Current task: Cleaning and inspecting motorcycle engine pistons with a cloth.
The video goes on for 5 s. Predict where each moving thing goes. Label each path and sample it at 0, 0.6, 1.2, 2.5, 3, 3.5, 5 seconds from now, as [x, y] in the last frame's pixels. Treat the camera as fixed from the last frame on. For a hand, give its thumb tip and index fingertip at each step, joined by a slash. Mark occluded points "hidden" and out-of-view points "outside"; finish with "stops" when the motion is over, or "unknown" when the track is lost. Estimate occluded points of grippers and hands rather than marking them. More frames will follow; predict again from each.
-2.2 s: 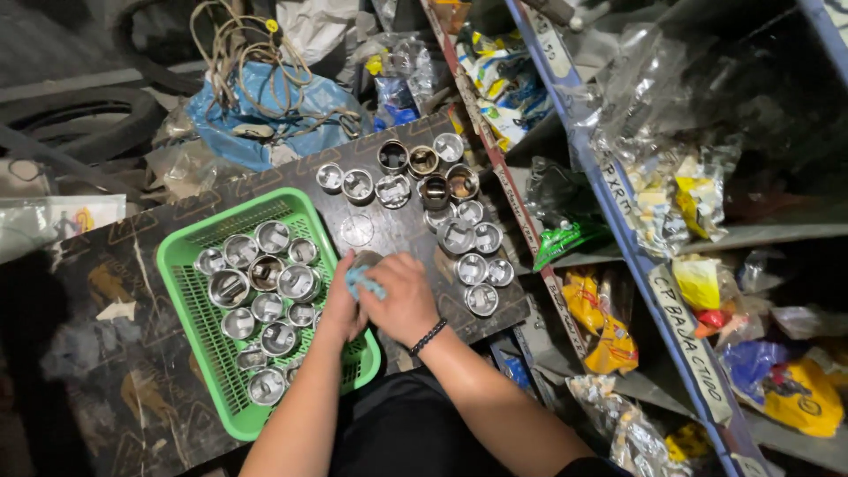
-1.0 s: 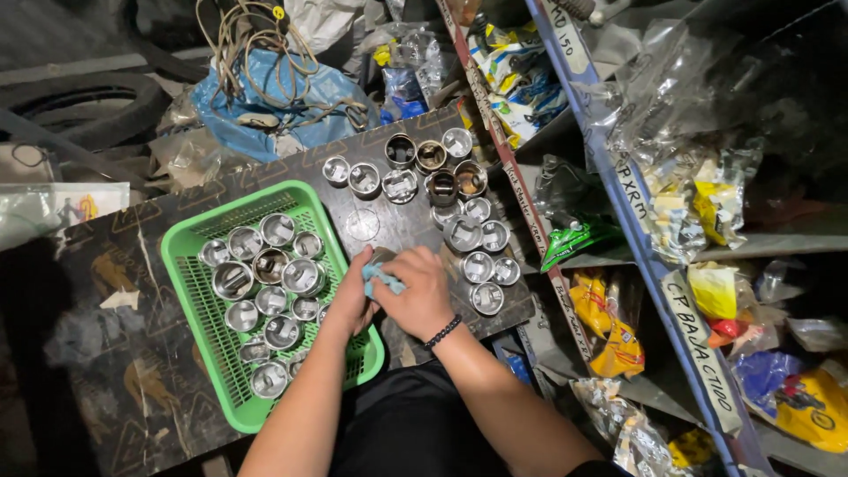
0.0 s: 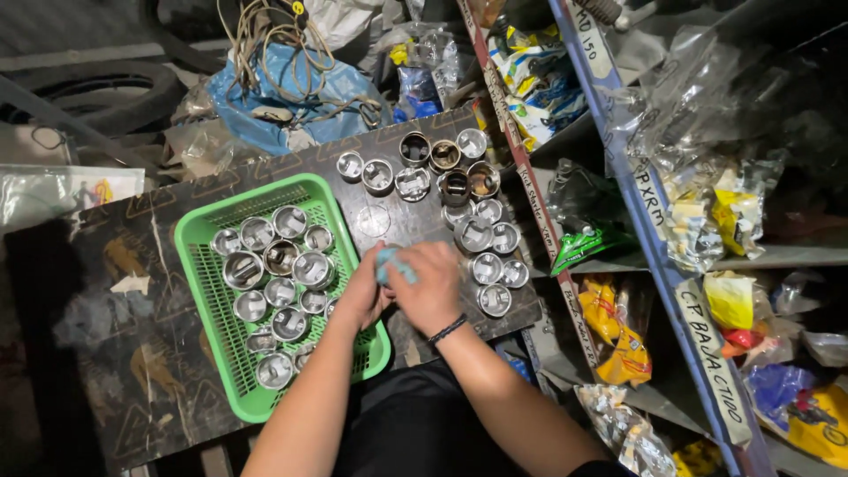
dirty brown engine piston: [386, 265] [393, 268] [403, 264] [398, 262] [398, 267] stops
light blue cloth: [394, 265] [409, 283] [432, 258] [417, 265] [433, 263] [425, 256] [414, 261]
left hand: [380, 243]/[400, 259] [382, 243]/[400, 251] [408, 262]/[397, 245] [383, 244]/[400, 239] [383, 258]/[402, 240] [376, 258]/[403, 242] [390, 250]/[404, 244]
right hand: [391, 266]/[396, 261] [408, 284]/[414, 279] [432, 247]/[432, 250] [415, 271]/[418, 259] [434, 263]/[432, 247] [424, 261]/[420, 244] [418, 265]/[414, 256]

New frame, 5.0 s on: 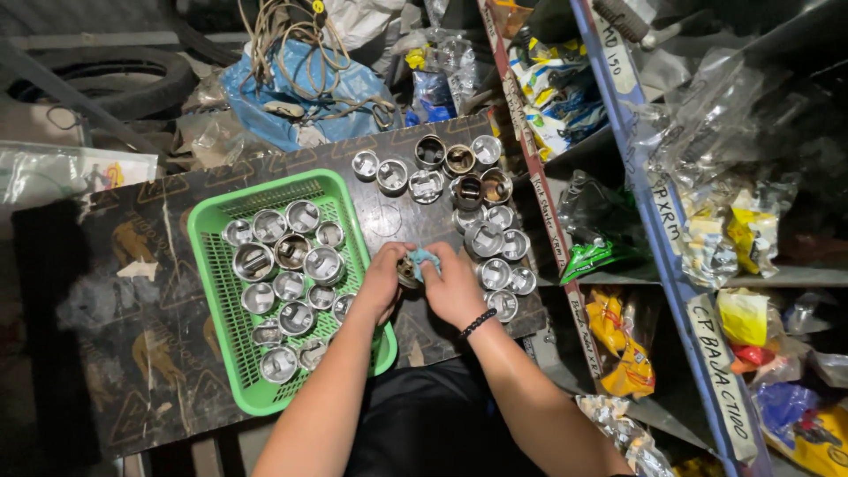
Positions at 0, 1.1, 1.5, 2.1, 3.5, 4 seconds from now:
right hand: [428, 266]/[424, 256] [435, 259]/[435, 248] [429, 257]/[429, 247] [409, 270]/[416, 251] [413, 265]/[434, 251] [451, 233]/[443, 242]

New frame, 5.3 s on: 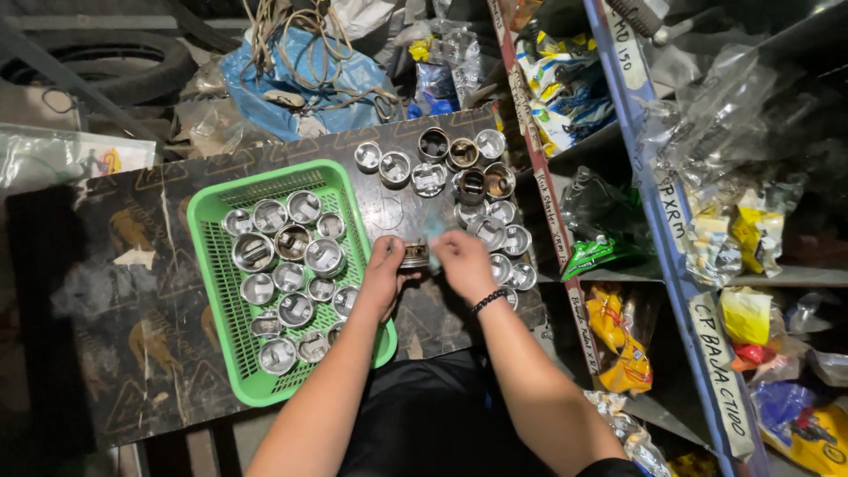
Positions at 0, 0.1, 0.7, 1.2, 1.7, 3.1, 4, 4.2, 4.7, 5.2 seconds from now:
light blue cloth: [435, 242] [417, 233] [419, 239] [409, 236] [418, 232] [427, 285] [430, 268] stops
left hand: [397, 238]/[402, 242] [393, 237]/[399, 241] [413, 242]/[404, 242] [398, 238]/[400, 240] [410, 239]/[406, 242] [418, 250]/[404, 245] stops
right hand: [436, 249]/[437, 247] [427, 253]/[428, 250] [426, 259]/[437, 265] [429, 252]/[429, 249] [431, 251]/[435, 253] [430, 257]/[439, 277] [456, 249]/[443, 262] [445, 259]/[436, 254] [457, 255]/[453, 259] [445, 255]/[440, 258]

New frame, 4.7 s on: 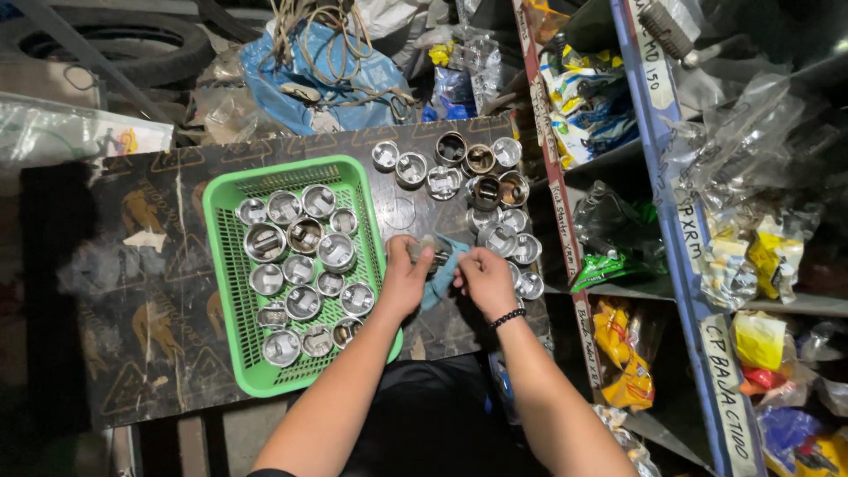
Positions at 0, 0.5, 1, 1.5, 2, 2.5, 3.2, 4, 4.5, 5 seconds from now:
left hand: [429, 248]/[415, 245] [430, 248]/[416, 243] [434, 253]/[419, 245] [434, 251]/[417, 244] [452, 270]/[434, 259] [440, 266]/[428, 258] [439, 273]/[427, 262] stops
right hand: [464, 258]/[459, 261] [453, 258]/[447, 260] [442, 265]/[444, 261] [449, 263]/[451, 260] [455, 264]/[451, 266] [451, 257]/[445, 261] [451, 255]/[445, 265] [438, 259]/[439, 260] [435, 264]/[435, 258] [434, 266]/[439, 257]

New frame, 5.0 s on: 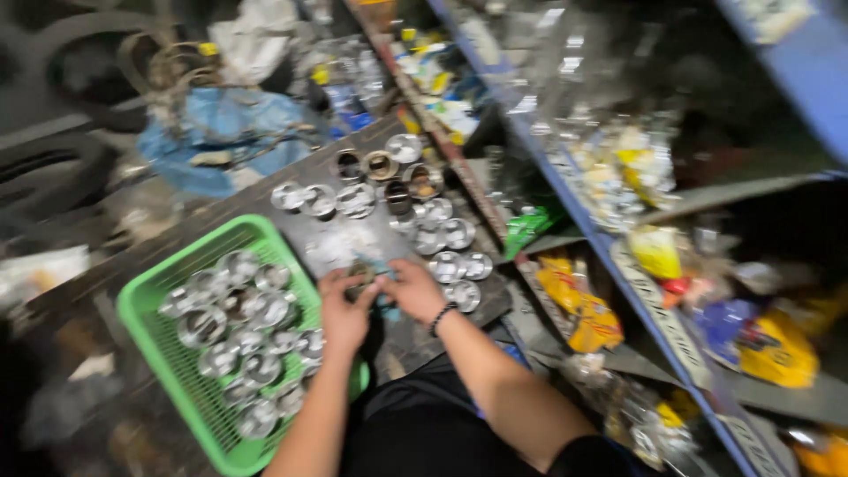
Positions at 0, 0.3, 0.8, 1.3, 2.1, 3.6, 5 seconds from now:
light blue cloth: [380, 280] [389, 282] [384, 282] [383, 276] [371, 278] [361, 274] [361, 267]
right hand: [380, 282]/[385, 270] [386, 277]/[388, 271] [384, 277]/[383, 272] [384, 275]/[386, 277] [373, 282]/[373, 276] [366, 280]/[363, 277] [362, 283]/[367, 271]

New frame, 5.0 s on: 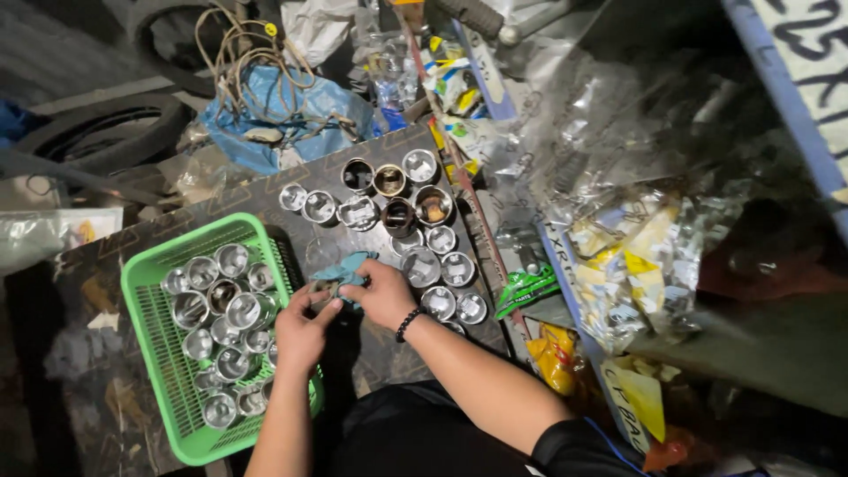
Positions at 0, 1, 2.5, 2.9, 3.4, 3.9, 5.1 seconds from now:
right hand: [342, 292]/[354, 278] [346, 291]/[352, 287] [357, 266]/[354, 276] [338, 300]/[341, 289] [346, 286]/[343, 286] [347, 294]/[345, 287] [343, 294]/[344, 288]

